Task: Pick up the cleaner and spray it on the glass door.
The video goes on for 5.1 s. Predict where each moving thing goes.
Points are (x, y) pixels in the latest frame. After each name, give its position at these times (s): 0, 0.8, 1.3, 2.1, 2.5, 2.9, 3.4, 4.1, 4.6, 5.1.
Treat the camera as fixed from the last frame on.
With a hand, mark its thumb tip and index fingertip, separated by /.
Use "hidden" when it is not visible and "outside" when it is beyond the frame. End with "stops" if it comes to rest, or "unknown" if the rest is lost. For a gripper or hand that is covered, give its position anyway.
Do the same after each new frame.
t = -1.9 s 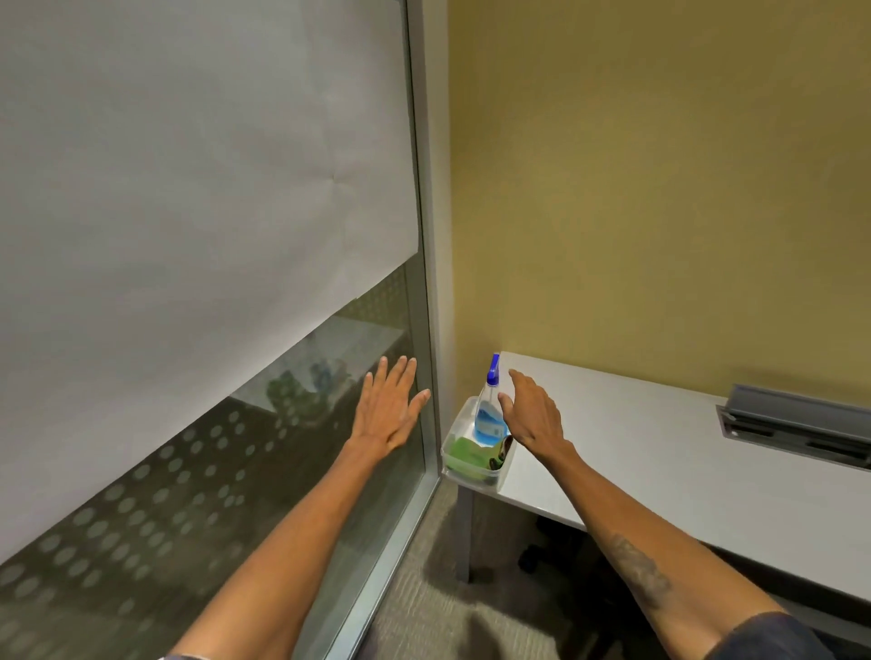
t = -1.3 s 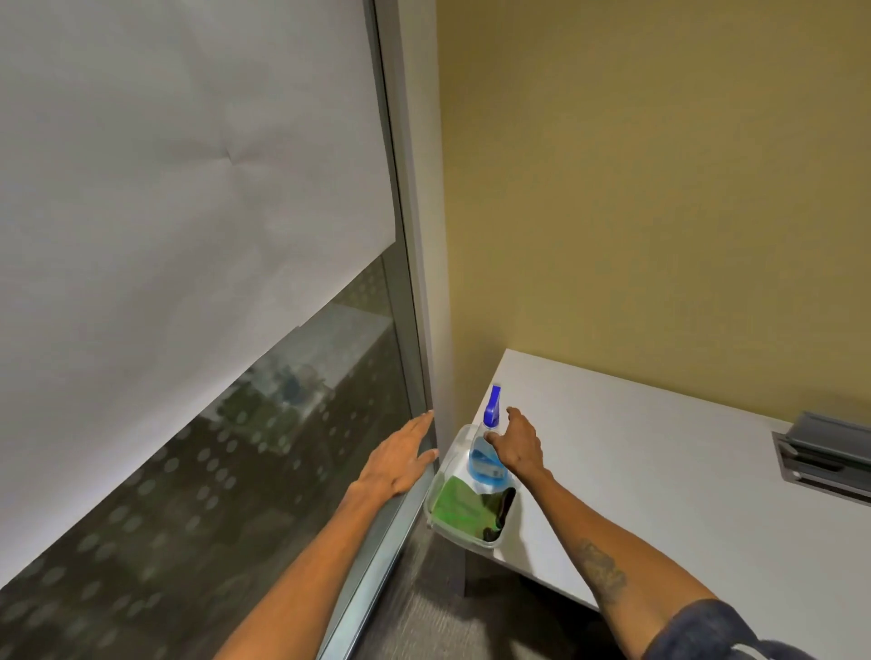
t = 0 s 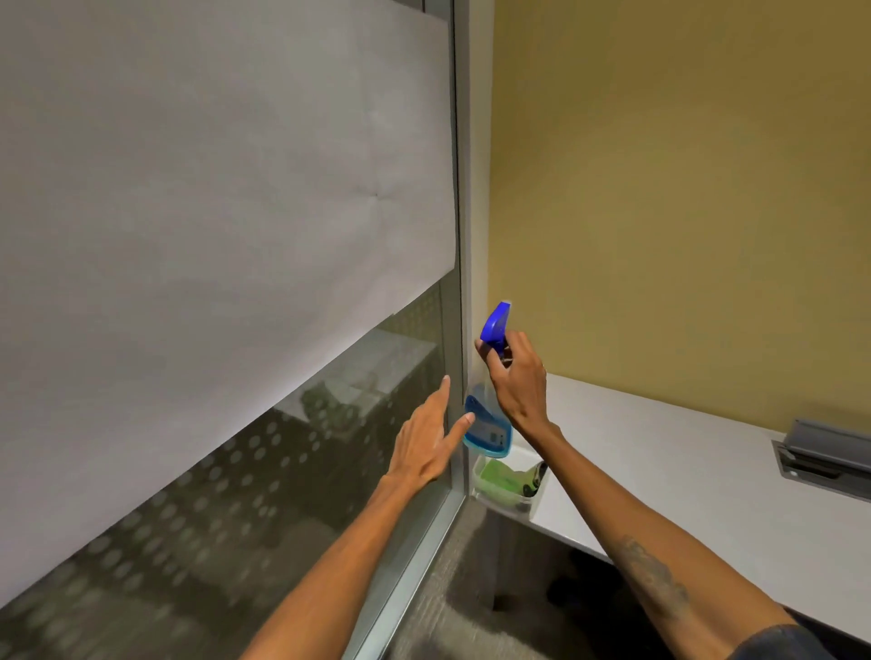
spray bottle with blue nozzle: (490, 392) (174, 501) hidden hidden hidden hidden hidden hidden hidden hidden
left hand: (473, 412)/(444, 375) outside unknown
right hand: (482, 343)/(489, 350) outside unknown

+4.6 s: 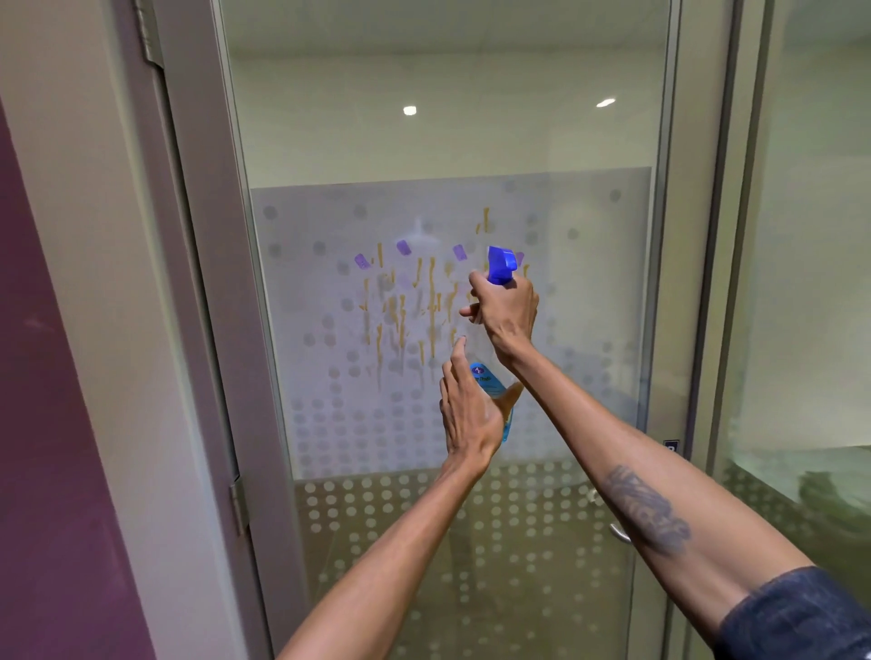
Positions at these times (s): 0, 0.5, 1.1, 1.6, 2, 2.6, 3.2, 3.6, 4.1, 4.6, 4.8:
spray bottle with blue nozzle: (487, 354) (537, 352) (481, 347) (400, 350) (387, 355) (469, 354) (564, 355) (698, 380) outside outside outside
left hand: (524, 386)/(462, 339) (573, 388)/(509, 338) (513, 377)/(449, 334) (434, 378)/(369, 341) (421, 386)/(358, 344) (502, 386)/(441, 341) (598, 390)/(533, 344) (743, 413)/(655, 365) outside outside outside
right hand: (477, 282)/(481, 299) (529, 279)/(532, 293) (458, 270)/(463, 287) (371, 269)/(381, 290) (365, 281)/(371, 295) (451, 280)/(454, 295) (554, 284)/(561, 299) (690, 315)/(696, 332) outside outside outside

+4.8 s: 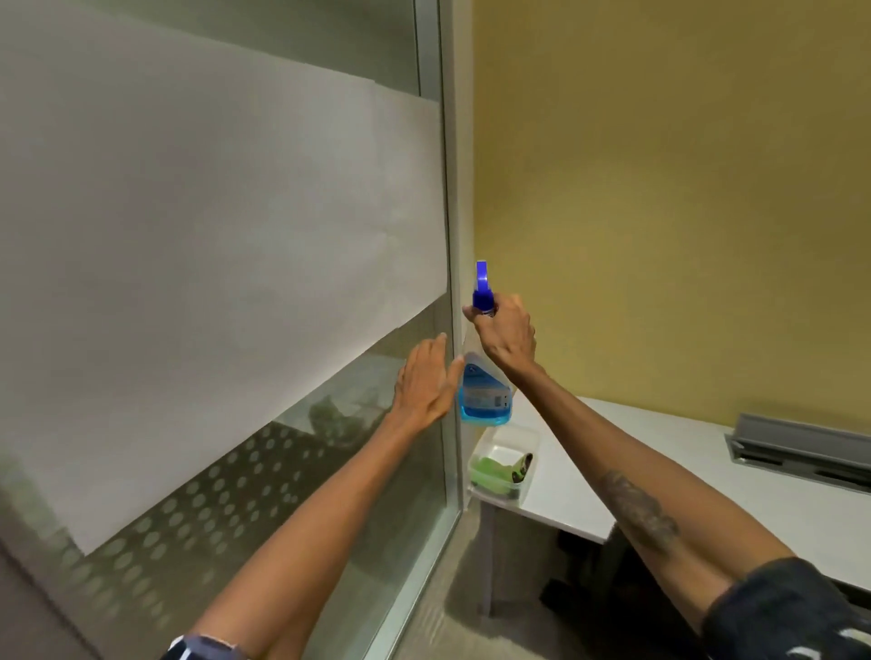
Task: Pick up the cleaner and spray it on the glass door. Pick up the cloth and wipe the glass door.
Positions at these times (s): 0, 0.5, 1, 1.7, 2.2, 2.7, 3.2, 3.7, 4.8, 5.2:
spray bottle with blue nozzle: (483, 354) (550, 373) (563, 412) (555, 436) stops
green cloth with black trim: (499, 472) (499, 472) (499, 472) (499, 472) (499, 472) (498, 473) (501, 457) (502, 400) (466, 387) (308, 495)
left hand: (461, 355)/(443, 337) (502, 375)/(487, 356) (514, 387)/(503, 377) (500, 423)/(495, 418) (497, 445)/(494, 437) (480, 468)/(475, 440) (483, 464)/(478, 439) (477, 404)/(481, 423) (445, 342)/(451, 347) (256, 421)/(262, 386)
right hand: (466, 304)/(480, 309) (538, 331)/(547, 334) (558, 378)/(565, 376) (551, 401)/(563, 404) (549, 437)/(554, 434) (512, 453)/(519, 448) (506, 439)/(515, 428) (519, 392)/(525, 386) (486, 347)/(471, 354) (323, 418)/(305, 425)

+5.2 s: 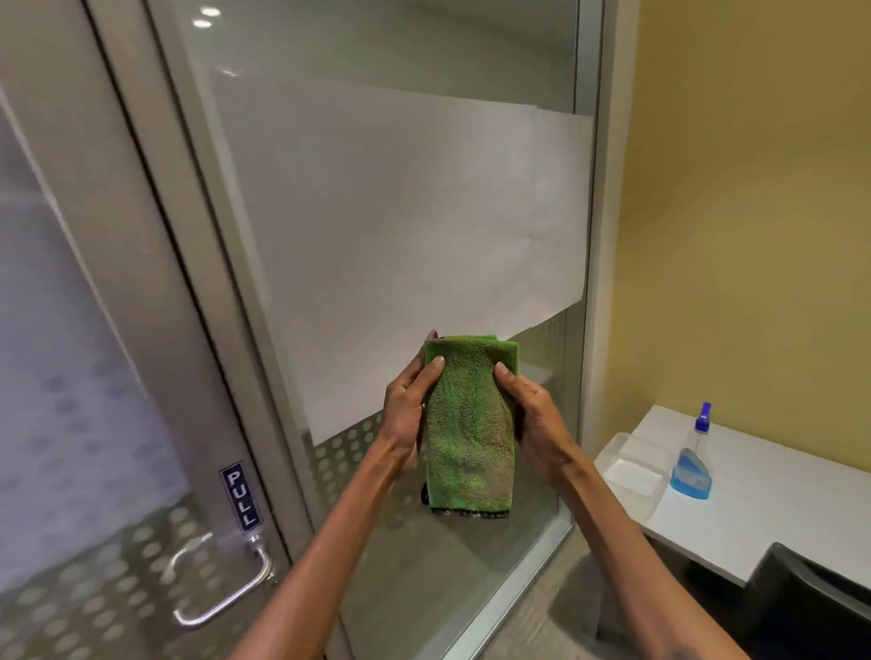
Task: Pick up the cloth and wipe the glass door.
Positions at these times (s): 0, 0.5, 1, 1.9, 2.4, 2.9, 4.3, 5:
green cloth with black trim: (470, 426) (172, 535) outside outside outside outside outside outside
left hand: (444, 363)/(447, 342) (110, 423)/(128, 367) outside unknown
right hand: (490, 367)/(471, 375) (217, 447)/(201, 441) outside outside outside outside outside outside

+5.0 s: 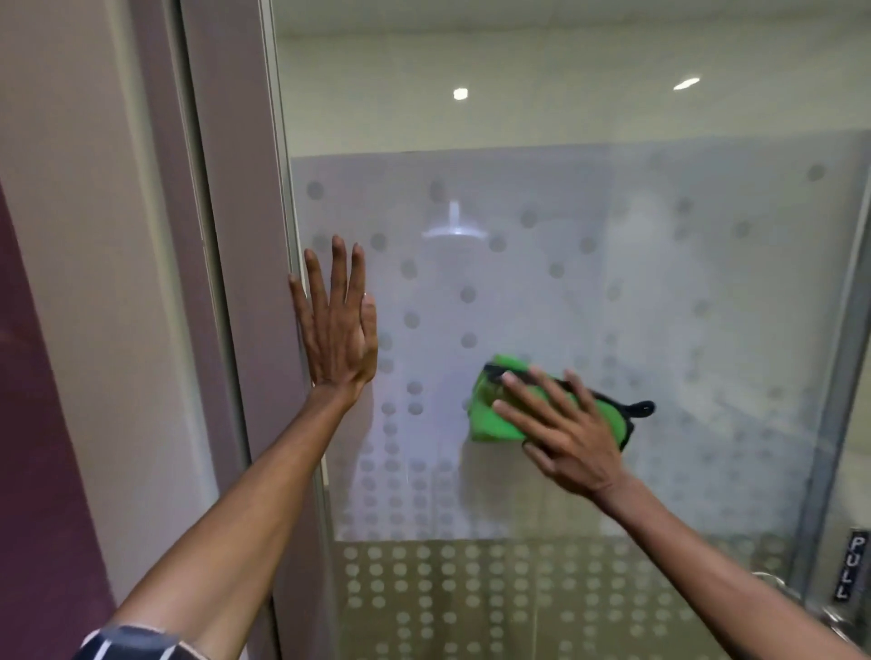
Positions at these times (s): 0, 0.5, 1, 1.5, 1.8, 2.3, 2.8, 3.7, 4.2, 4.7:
green cloth with black trim: (547, 407) (475, 405) (617, 392) (439, 509) (522, 513) (716, 409) (545, 481) (567, 430) (828, 385) (531, 419)
left hand: (362, 297)/(348, 250) (365, 295)/(349, 251) (361, 295)/(346, 249) (362, 296)/(349, 250) (364, 296)/(349, 250) (364, 312)/(339, 275) (372, 311)/(344, 276) (374, 311)/(346, 277) (354, 313)/(329, 279) (365, 314)/(341, 276)
right hand: (524, 432)/(498, 391) (450, 444)/(426, 405) (588, 404)/(566, 370) (436, 539)/(407, 534) (515, 543)/(493, 547) (689, 407)/(656, 384) (528, 499)/(504, 472) (539, 454)/(534, 418) (801, 361)/(843, 339) (530, 436)/(499, 408)

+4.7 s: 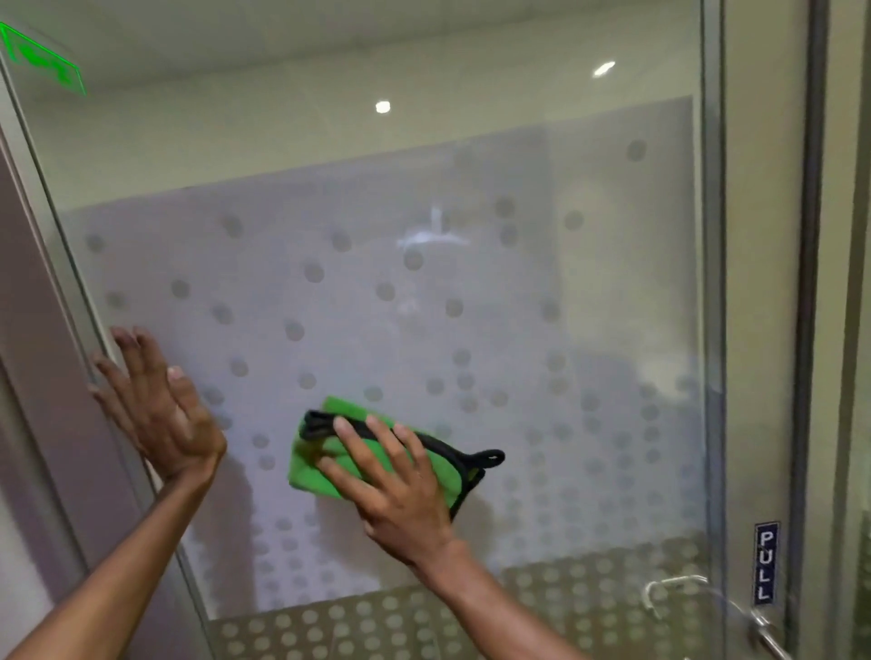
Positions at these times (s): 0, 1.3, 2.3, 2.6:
green cloth with black trim: (384, 459) (644, 310) (253, 270) (278, 383)
left hand: (166, 372)/(133, 335) (171, 375)/(135, 336) (172, 375)/(134, 336) (150, 392)/(132, 349)
right hand: (385, 478)/(342, 453) (611, 303)/(630, 249) (236, 299)/(197, 252) (263, 414)/(229, 382)

